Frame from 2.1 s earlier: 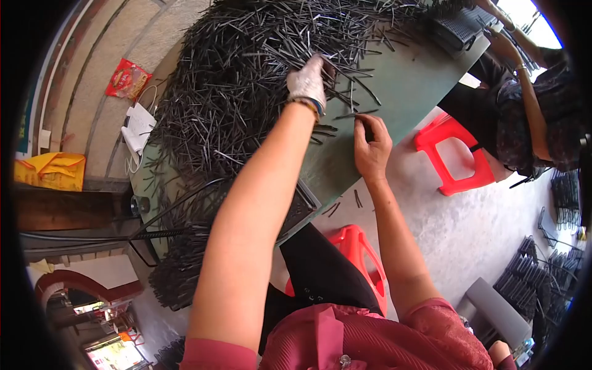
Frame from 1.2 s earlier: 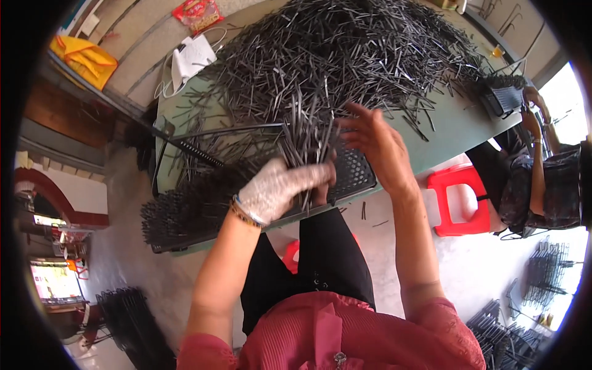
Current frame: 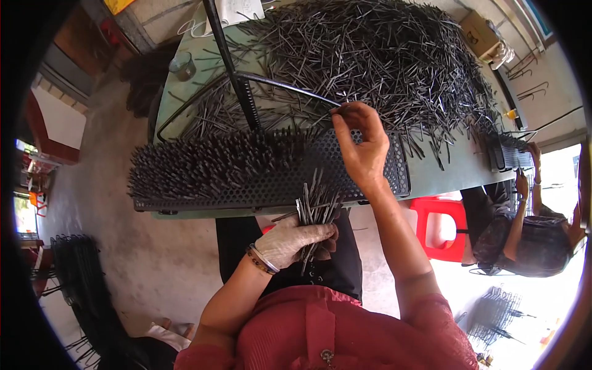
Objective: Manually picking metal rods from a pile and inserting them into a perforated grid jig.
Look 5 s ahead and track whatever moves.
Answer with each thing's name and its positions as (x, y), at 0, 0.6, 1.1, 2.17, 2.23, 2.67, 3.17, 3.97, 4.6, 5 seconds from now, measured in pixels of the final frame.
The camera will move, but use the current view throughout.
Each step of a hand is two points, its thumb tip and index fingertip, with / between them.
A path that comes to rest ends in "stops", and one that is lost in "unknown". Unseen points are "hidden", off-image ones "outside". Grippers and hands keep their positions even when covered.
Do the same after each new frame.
bundle of dark metal rods: (316, 208) (314, 207) (315, 206) (316, 207) (317, 207) (318, 207) (312, 224) (319, 207) (317, 202) (314, 201)
few thin metal rods: hidden hidden hidden hidden hidden hidden hidden hidden (333, 193) (336, 180)
left hand: (330, 227)/(336, 219) (322, 226)/(329, 221) (324, 219)/(327, 232) (328, 226)/(329, 231) (328, 226)/(329, 232) (330, 226)/(329, 231) (326, 236)/(330, 222) (331, 225)/(339, 220) (331, 217)/(336, 215) (327, 215)/(334, 212)
right hand: (336, 118)/(346, 104) (321, 130)/(324, 112) (322, 131)/(324, 117) (329, 129)/(334, 105) (329, 130)/(333, 106) (324, 141)/(325, 128) (286, 204)/(284, 197) (328, 125)/(327, 115) (335, 174)/(334, 175) (338, 157)/(333, 161)

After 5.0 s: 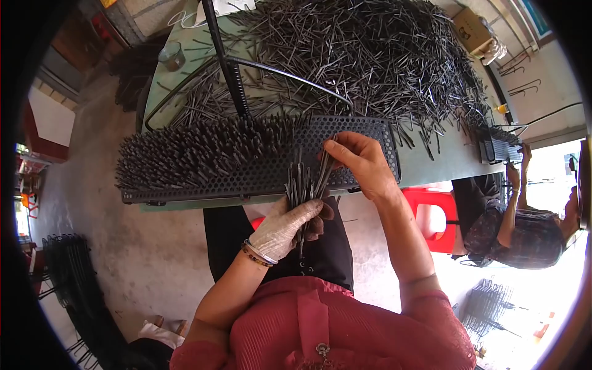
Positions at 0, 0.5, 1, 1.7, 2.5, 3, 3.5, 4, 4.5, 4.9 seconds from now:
few thin metal rods: (326, 166) (325, 170) (334, 143) (318, 111) hidden hidden hidden hidden hidden hidden
left hand: (317, 202)/(324, 199) (314, 198)/(320, 200) (312, 200)/(316, 205) (316, 205)/(323, 207) (321, 199)/(325, 202) (303, 186)/(314, 184) (326, 201)/(331, 199) stops
right hand: (328, 144)/(323, 148) (329, 148)/(324, 150) (355, 122)/(350, 120) (324, 111)/(325, 98) (331, 141)/(325, 149) (315, 230)/(319, 202) (333, 186)/(331, 185) (350, 104)/(353, 98) (342, 106)/(347, 97) (337, 111)/(339, 99)

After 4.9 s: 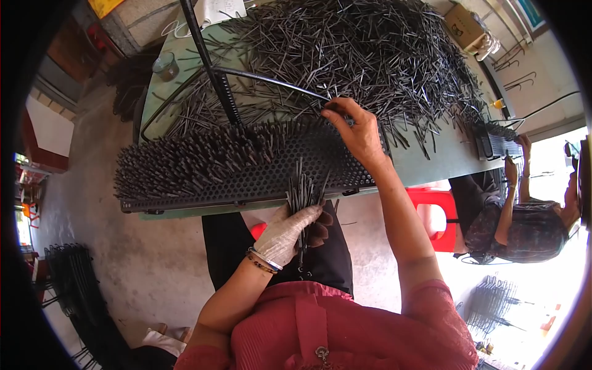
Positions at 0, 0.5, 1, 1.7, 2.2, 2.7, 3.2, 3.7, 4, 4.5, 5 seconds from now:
bundle of dark metal rods: (304, 192) (309, 198) (304, 191) (306, 193) (305, 191) (312, 167) (326, 196) stops
few thin metal rods: hidden hidden hidden hidden hidden hidden hidden (350, 143) (347, 111) (343, 113) (339, 120)
left hand: (316, 208)/(322, 206) (322, 214)/(326, 213) (318, 209)/(325, 205) (320, 210)/(326, 207) (322, 208)/(327, 204) (349, 182)/(347, 174) (338, 214)/(344, 206) (335, 216)/(337, 216) (333, 207)/(337, 208) (328, 210)/(335, 207) (332, 214)/(336, 211)
right hand: (327, 115)/(329, 103) (320, 121)/(319, 110) (327, 166)/(326, 168) (337, 105)/(337, 92) (330, 114)/(330, 99) (378, 171)/(335, 150) (351, 152)/(332, 155) (375, 119)/(363, 120) (363, 98)/(362, 95) (351, 109)/(354, 100) (343, 119)/(343, 111)

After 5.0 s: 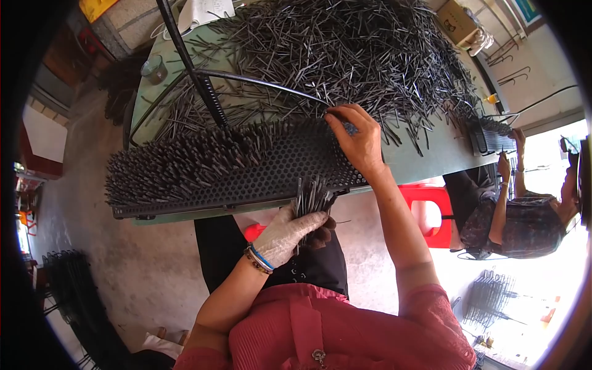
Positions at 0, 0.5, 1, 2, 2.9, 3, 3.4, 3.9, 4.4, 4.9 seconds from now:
few thin metal rods: hidden hidden hidden hidden hidden hidden hidden hidden (323, 179) (366, 134)
left hand: (322, 216)/(327, 212) (321, 212)/(327, 214) (329, 216)/(333, 210) (325, 208)/(332, 204) (323, 203)/(332, 201) stops
right hand: (332, 118)/(332, 110) (336, 118)/(337, 106) (326, 168)/(323, 172) (335, 116)/(339, 110) (366, 104)/(365, 98) (361, 101)/(360, 96) (349, 112)/(350, 102) (346, 118)/(345, 108) (328, 178)/(328, 176) (386, 119)/(382, 113)

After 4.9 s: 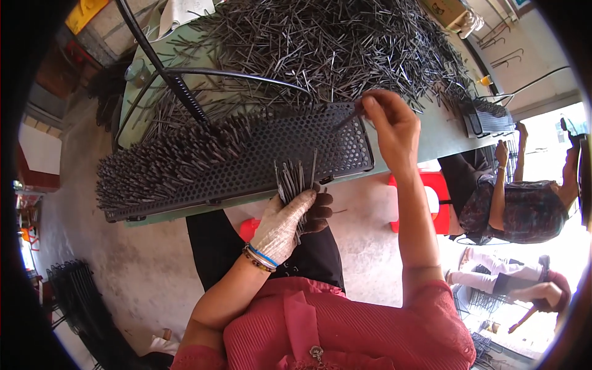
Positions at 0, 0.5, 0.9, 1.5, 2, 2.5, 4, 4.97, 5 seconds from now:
few thin metal rods: (348, 118) (334, 101) (337, 104) hidden hidden hidden hidden hidden hidden
few thin metal rods: hidden hidden hidden (325, 168) (351, 100) (340, 101) hidden hidden hidden
right hand: (368, 101)/(364, 95) (340, 98)/(341, 89) (343, 100)/(346, 94) (323, 158)/(321, 162) (366, 87)/(370, 84) (346, 98)/(350, 91) (318, 167)/(320, 163) (291, 106)/(293, 96) (287, 107)/(289, 97)

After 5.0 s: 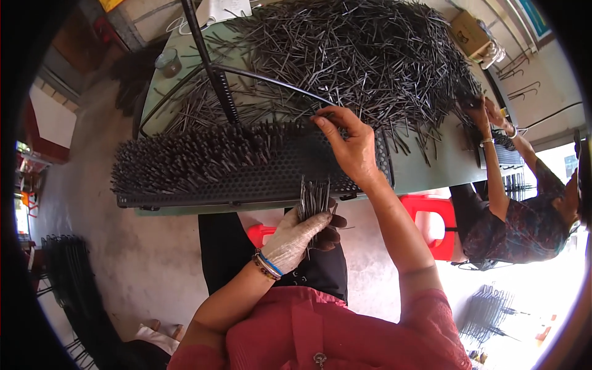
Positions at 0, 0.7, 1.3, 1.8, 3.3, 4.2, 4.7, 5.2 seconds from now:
left hand: (325, 212)/(333, 205) (322, 210)/(330, 206) (317, 208)/(328, 204) (316, 201)/(326, 197) (319, 203)/(329, 202) (319, 207)/(328, 206) stops
right hand: (319, 122)/(321, 112) (315, 127)/(314, 114) (321, 127)/(320, 119) (327, 175)/(325, 179) (352, 139)/(350, 132) (336, 122)/(340, 112) (336, 122)/(339, 114) (332, 126)/(334, 117)

